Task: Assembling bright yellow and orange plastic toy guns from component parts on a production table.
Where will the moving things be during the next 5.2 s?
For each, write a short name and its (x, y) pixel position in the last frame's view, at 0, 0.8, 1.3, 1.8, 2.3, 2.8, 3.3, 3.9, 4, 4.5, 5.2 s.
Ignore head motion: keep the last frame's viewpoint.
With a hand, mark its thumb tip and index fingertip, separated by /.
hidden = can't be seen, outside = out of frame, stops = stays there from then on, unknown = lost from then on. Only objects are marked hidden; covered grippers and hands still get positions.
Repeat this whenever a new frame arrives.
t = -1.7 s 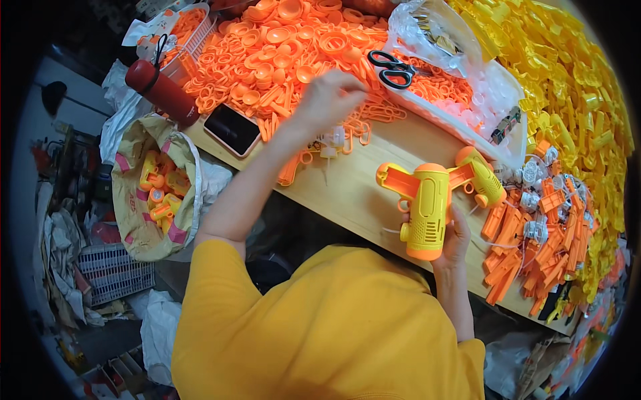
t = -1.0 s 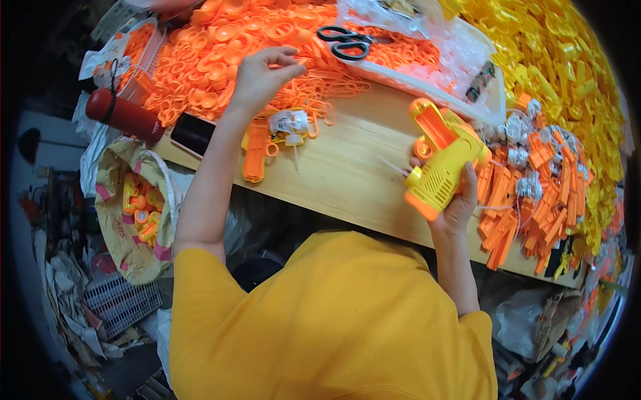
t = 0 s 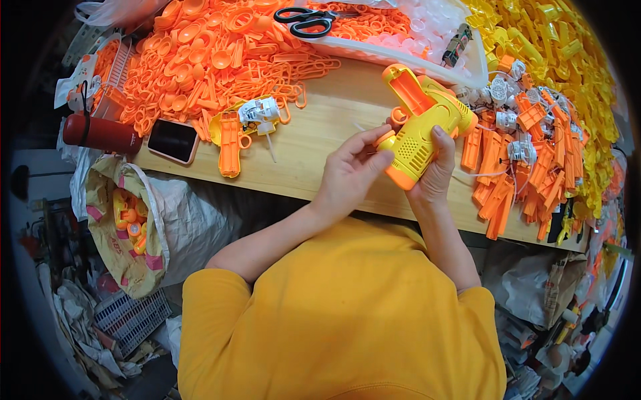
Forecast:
yellow and orange toy gun: (423, 132) (423, 124) (377, 109) (347, 124) (356, 106) (385, 136) (385, 125) (356, 85) (353, 85) (356, 88) (369, 82)
small orange cap: (384, 141) (384, 130) (363, 125) (344, 120) (326, 117) (371, 163) (393, 155) (376, 107) (373, 106) (375, 109) (357, 93)
left hand: (390, 157)/(387, 125) (415, 182)/(387, 116) (337, 135)/(338, 99) (289, 101)/(336, 127) (327, 140)/(318, 99) (352, 163)/(375, 112) (351, 153)/(350, 98) (333, 112)/(323, 69) (332, 113)/(321, 70) (372, 111)/(390, 69) (368, 99)/(370, 44)
right hand: (438, 127)/(417, 107) (441, 115)/(416, 95) (418, 136)/(437, 93) (358, 144)/(362, 94) (351, 138)/(375, 94) (366, 149)/(389, 103) (369, 148)/(401, 97) (409, 143)/(432, 119) (439, 130)/(468, 110) (450, 133)/(466, 101) (445, 125)/(460, 85)

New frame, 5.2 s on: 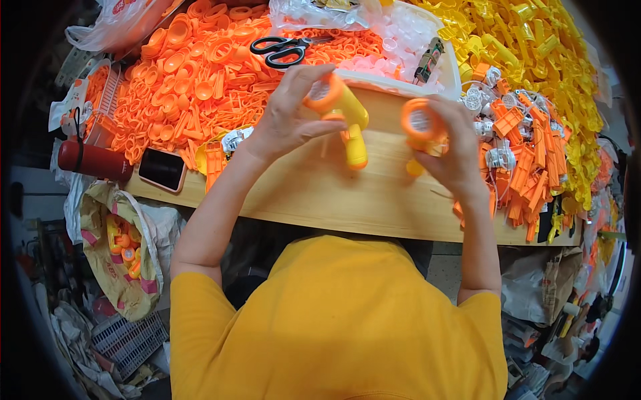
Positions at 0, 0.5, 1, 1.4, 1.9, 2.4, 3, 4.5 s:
yellow and orange toy gun: (424, 132) (402, 125) (406, 117) (407, 118) stops
small orange cap: (332, 119) (304, 115) (314, 116) stops
toy gun half with white motor mechanism: (223, 151) (223, 151) (223, 151) (227, 156) (216, 153) (283, 201) (355, 178) (340, 183)
left hand: (343, 124)/(341, 71) (309, 117)/(315, 79) (248, 150)/(243, 110) (243, 165)/(235, 129) (228, 165)/(222, 128) (289, 214)/(298, 176) (349, 198)/(363, 166) (324, 81)/(299, 48)
right hand: (420, 142)/(431, 102) (384, 133)/(379, 97) (388, 126)/(384, 93) (384, 132)/(384, 116) (294, 175)/(282, 161) (289, 134)/(280, 124) (462, 61)/(461, 57) (348, 122)/(338, 125)

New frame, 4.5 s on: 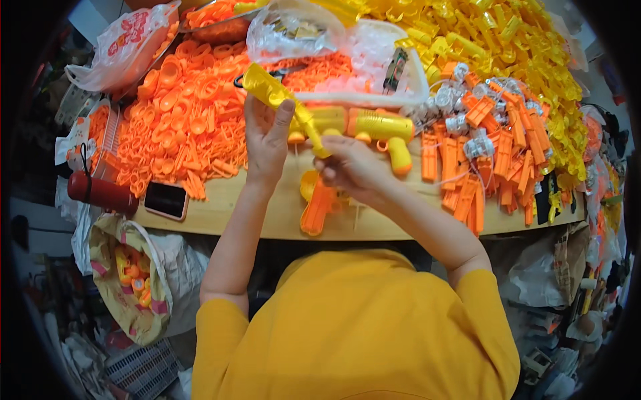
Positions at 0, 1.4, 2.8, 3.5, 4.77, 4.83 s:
toy gun half with white motor mechanism: (322, 195) (326, 200) (353, 201) (357, 196) (343, 208) (343, 208)
yellow gun shell half: (280, 103) (343, 182) (359, 190) (359, 187) (341, 212) (340, 212)
left hand: (293, 107)/(270, 81) (335, 201)/(334, 164) (348, 209)/(350, 184) (312, 161)/(330, 156) (298, 160)/(310, 177) (295, 155)/(307, 176)
right hand: (321, 139)/(313, 144) (384, 194)/(384, 189) (359, 200)/(380, 167) (369, 204)/(391, 168) (372, 190)/(335, 213) (371, 188)/(335, 212)

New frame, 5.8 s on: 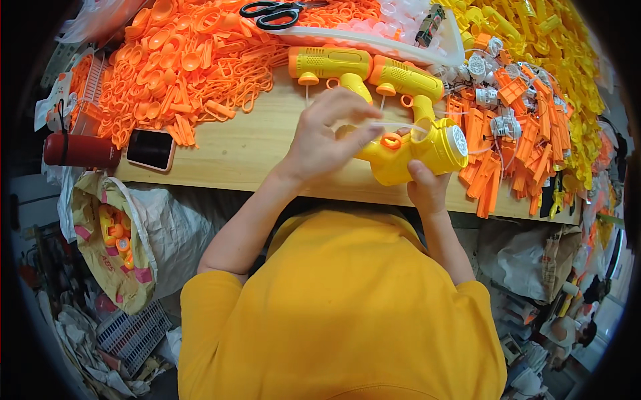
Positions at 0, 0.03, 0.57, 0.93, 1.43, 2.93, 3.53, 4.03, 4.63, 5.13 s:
toy gun half with white motor mechanism: (416, 152) (416, 152) (412, 156) (412, 161) (395, 154) (382, 172) (388, 165) (385, 160) (360, 160) (372, 154)
yellow gun shell half: (413, 162) (413, 162) (407, 168) (407, 176) (393, 172) (383, 195) (388, 188) (385, 181) (361, 170) (373, 163)
left hand: (363, 111)/(366, 116) (372, 124)/(373, 121) (378, 148)/(375, 99) (386, 176)/(397, 139) (365, 164)/(374, 127) (364, 200)/(359, 177) (358, 177)/(366, 143) (357, 173)/(364, 142) (338, 144)/(342, 127) (211, 28)/(204, 22)
right hand: (405, 164)/(412, 127) (406, 164)/(413, 127) (388, 175)/(404, 139) (377, 187)/(396, 146) (369, 179)/(402, 127) (351, 200)/(395, 143) (361, 190)/(394, 139) (360, 187)/(388, 134) (349, 163)/(362, 122) (362, 154)/(373, 122)

